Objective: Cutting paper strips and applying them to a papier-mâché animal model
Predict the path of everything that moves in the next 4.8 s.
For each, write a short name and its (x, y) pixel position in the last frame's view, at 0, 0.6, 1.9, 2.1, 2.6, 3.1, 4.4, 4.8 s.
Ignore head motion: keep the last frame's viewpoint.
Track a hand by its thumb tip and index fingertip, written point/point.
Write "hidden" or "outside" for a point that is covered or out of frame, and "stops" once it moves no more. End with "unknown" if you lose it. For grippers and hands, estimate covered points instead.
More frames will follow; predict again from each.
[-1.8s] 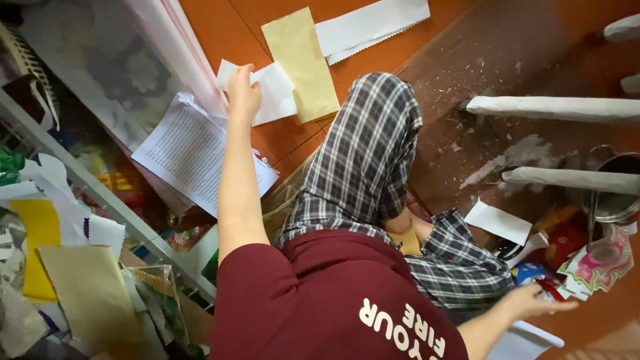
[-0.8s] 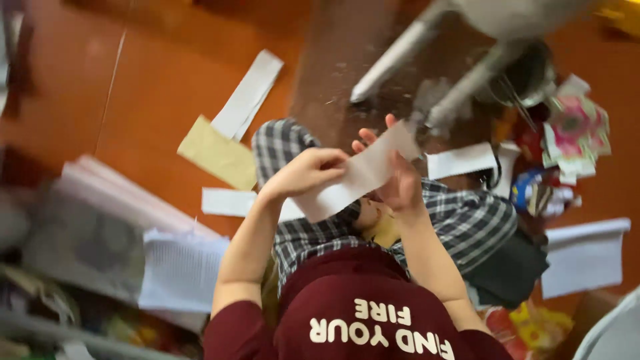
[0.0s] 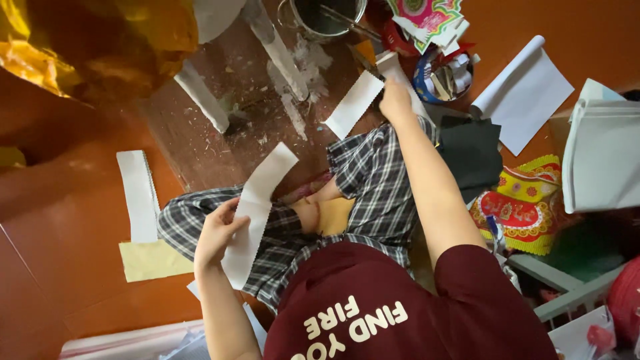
long white zigzag-edged paper strip: (254, 208) (249, 225) (249, 237) (251, 245) (251, 235) (246, 242) (150, 298) (150, 298)
black-handled scissors: (374, 75) (400, 81) (313, 214) (308, 215) (284, 208) (277, 161) (384, 87) (388, 91)
short white paper strip: hidden hidden hidden hidden hidden (245, 182) (245, 182) (267, 179)
left hand: (247, 222)/(240, 200) (239, 221)/(230, 198) (240, 222)/(236, 204) (245, 229)/(242, 208) (247, 222)/(239, 195) (240, 262)/(235, 227) (150, 261)/(146, 247) (252, 184)/(237, 170)
right hand: (386, 99)/(388, 83) (411, 95)/(409, 66) (313, 242)/(296, 217) (314, 251)/(300, 223) (295, 246)/(275, 222) (262, 205)/(267, 180) (395, 112)/(393, 79) (348, 124)/(348, 119)

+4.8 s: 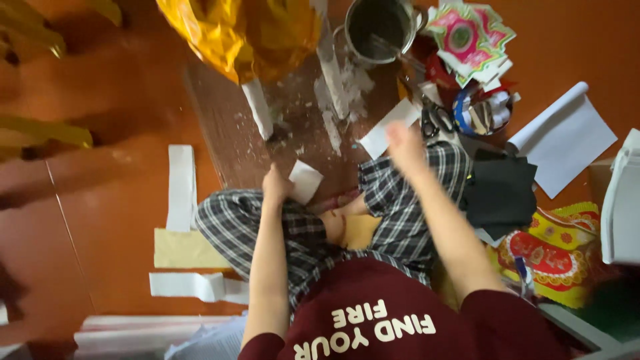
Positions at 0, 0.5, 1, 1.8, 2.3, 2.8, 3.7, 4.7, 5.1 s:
thin glue stick: (402, 55) (402, 55) (391, 39) (383, 73) (392, 98) (312, 135) (321, 184) (299, 125) (319, 135)
short white paper strip: (304, 180) (331, 155) (325, 144) (315, 128) (303, 134) (306, 139) (303, 131) stops
left hand: (289, 184)/(277, 169) (325, 172)/(317, 161) (315, 164)/(314, 161) (299, 154)/(293, 152) (303, 153)/(302, 153) (309, 159)/(307, 154) stops
right hand: (388, 133)/(388, 129) (341, 130)/(346, 130) (390, 57)/(390, 54) (373, 86)/(372, 82) (389, 108)/(374, 106) (334, 156)/(323, 142) (348, 201)/(340, 195) (320, 144)/(314, 135) (341, 151)/(329, 140)

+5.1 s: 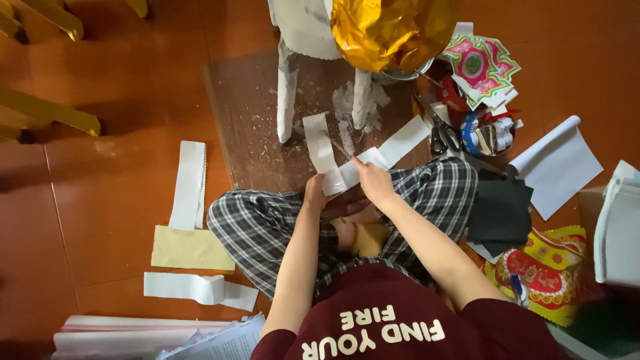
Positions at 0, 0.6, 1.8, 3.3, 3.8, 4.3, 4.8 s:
thin glue stick: (344, 152) (424, 117) (413, 66) stops
short white paper strip: (321, 148) (327, 141) (310, 154) (345, 65) (309, 53) (350, 71) (350, 71)
left hand: (324, 170)/(323, 170) (319, 153)/(327, 150) (259, 151)/(268, 105) outside outside outside outside
right hand: (364, 169)/(352, 157) (421, 148)/(422, 135) (387, 137)/(381, 137) outside outside outside outside

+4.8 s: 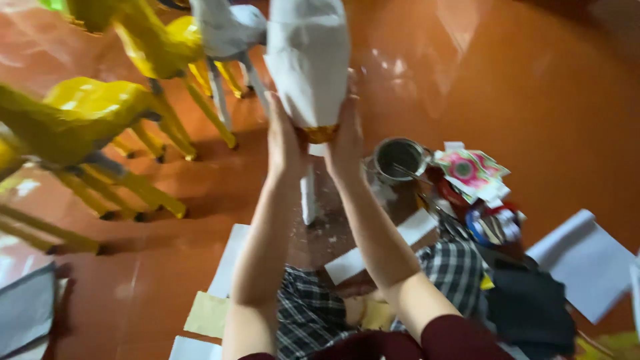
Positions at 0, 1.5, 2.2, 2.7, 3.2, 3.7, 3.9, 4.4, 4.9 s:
white papier-mâché animal with gold muzzle: (312, 75) (312, 75) (289, 75) (298, 140) (328, 159) (329, 151) (321, 155) (318, 147) (320, 147)
left hand: (267, 90)/(280, 84) (351, 182)/(339, 173) (314, 148)/(305, 143) (263, 198)/(260, 188) (280, 222)/(274, 209) (282, 231)/(273, 219) (282, 224)/(276, 226) (274, 221)/(269, 220) (280, 215)/(277, 211)
right hand: (359, 100)/(351, 74) (423, 242)/(406, 233) (439, 222)/(419, 215) (428, 231)/(416, 223) (392, 239)/(393, 234) (401, 201)/(405, 198) (400, 203)/(404, 200) (413, 195)/(417, 188) (418, 202)/(423, 192)

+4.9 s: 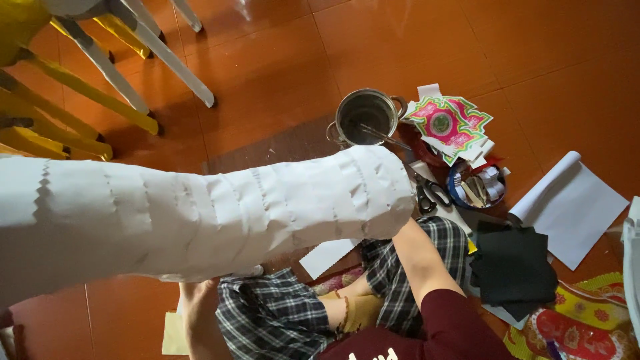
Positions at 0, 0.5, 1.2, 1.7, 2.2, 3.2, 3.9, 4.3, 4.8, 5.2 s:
white papier-mâché animal with gold muzzle: (265, 215) (267, 211) (272, 178) (280, 177) (275, 179) (277, 161) (285, 164) (274, 166) stops
short white paper strip: (327, 256) (327, 256) (327, 256) (327, 256) (327, 256) (327, 256) (327, 256) (327, 256) (336, 245) (350, 249)
left hand: (233, 254)/(230, 244) (227, 260)/(225, 246) (237, 248)/(195, 217) (247, 240)/(229, 228) (251, 237)/(232, 232) (250, 245)/(230, 234) (260, 245)/(248, 261) (257, 240)/(216, 236) (296, 268)/(289, 257) (344, 247)/(333, 242)
right hand: (401, 182)/(405, 165) (400, 191)/(405, 171) (366, 214)/(368, 192) (351, 201)/(355, 182) (346, 194)/(349, 180) (359, 167)/(355, 160) (361, 156)/(357, 151) (377, 171)/(374, 165) (366, 210)/(367, 211) (363, 222)/(364, 221)

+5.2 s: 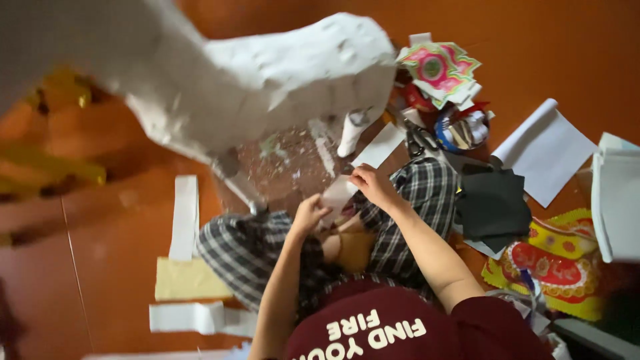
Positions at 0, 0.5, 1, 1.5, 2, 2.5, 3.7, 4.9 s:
thin glue stick: hidden hidden hidden hidden hidden (289, 179) (402, 143) hidden
short white paper strip: (338, 198) (313, 193) (306, 192) (308, 193) (303, 192) (298, 190) (298, 186) (221, 186)
left hand: (333, 211)/(323, 207) (315, 204)/(311, 197) (308, 205)/(300, 195) (313, 205)/(306, 200) (317, 204)/(309, 197) (311, 210)/(305, 201) (301, 201)/(301, 196) (225, 216)/(201, 198)
right hand: (351, 179)/(352, 179) (373, 85)/(375, 87) (369, 116)/(368, 115) (401, 142)/(397, 129) (373, 212)/(362, 199) (315, 192)/(306, 185) (408, 166)/(406, 154) (247, 161)/(248, 167)

